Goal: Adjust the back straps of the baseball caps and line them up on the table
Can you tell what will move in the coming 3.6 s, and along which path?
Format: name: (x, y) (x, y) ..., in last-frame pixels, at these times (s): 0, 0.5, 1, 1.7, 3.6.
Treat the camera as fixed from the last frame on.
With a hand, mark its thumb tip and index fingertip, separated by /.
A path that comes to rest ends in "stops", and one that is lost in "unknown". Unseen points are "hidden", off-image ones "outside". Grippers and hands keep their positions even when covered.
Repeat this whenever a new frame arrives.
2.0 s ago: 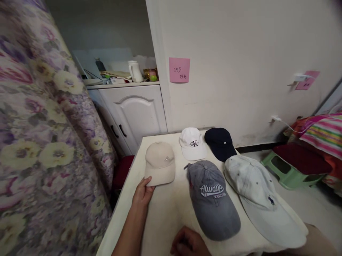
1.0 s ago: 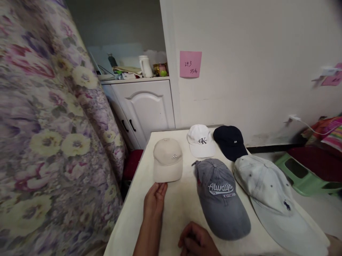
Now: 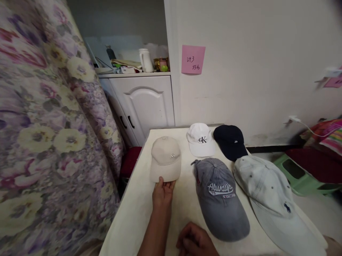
left hand: (162, 177)/(162, 172) (162, 178)/(162, 173) (162, 180)/(162, 177) (163, 189)/(166, 185) (202, 214)/(197, 207)
right hand: (183, 240)/(182, 242) (183, 241)/(182, 242) (182, 244)/(181, 242) (182, 245)/(183, 244) (253, 237)/(248, 237)

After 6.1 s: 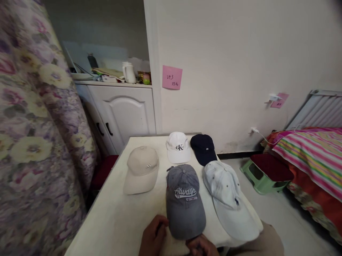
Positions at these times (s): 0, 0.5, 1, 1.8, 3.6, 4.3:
left hand: (165, 225)/(168, 227) (167, 225)/(169, 228) (170, 232)/(171, 235) (179, 245)/(179, 251) (181, 241)/outside (195, 233)/outside

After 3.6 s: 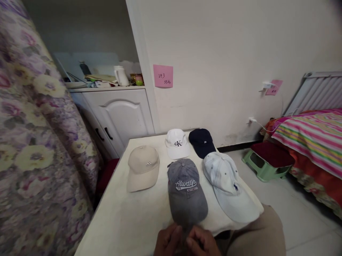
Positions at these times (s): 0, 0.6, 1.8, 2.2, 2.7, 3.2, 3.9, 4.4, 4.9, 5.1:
left hand: (182, 227)/(178, 245) (193, 217)/(194, 238) unknown
right hand: (186, 240)/(189, 250) (190, 224)/(188, 230) unknown

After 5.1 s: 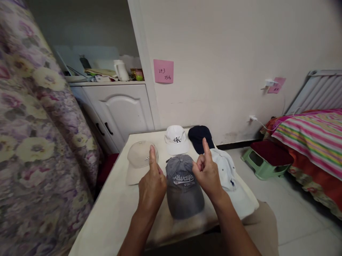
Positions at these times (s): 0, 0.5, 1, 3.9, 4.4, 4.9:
beige baseball cap: (141, 161) (141, 161) (141, 161) outside outside outside
left hand: (162, 172)/(152, 148) (160, 177)/(162, 163) (140, 196)/(138, 189) outside outside (177, 253)/outside
right hand: (196, 163)/(205, 139) (187, 173)/(185, 169) (148, 238)/(146, 235) unknown

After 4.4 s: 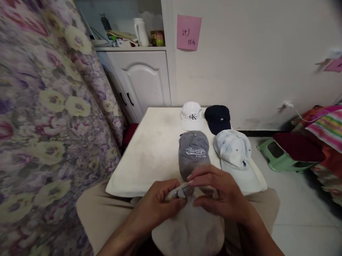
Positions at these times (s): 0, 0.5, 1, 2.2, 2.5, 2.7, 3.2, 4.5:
beige baseball cap: (188, 226) (188, 221) (187, 217) (189, 199) (189, 200) (188, 202) (189, 204) (180, 205)
left hand: (187, 199)/(179, 203) (185, 196)/(181, 200) (185, 200)/(177, 199) (186, 192)/(179, 189) (187, 189)/(183, 188) (187, 189)/(182, 187) (186, 183)/(182, 184) (182, 177)/(179, 188)
right hand: (197, 201)/(192, 183) (192, 191)/(184, 186) (190, 194)/(180, 191) (188, 188)/(180, 186) (188, 184)/(182, 180) (189, 185)/(181, 180) (188, 177)/(183, 177) (186, 185)/(184, 185)

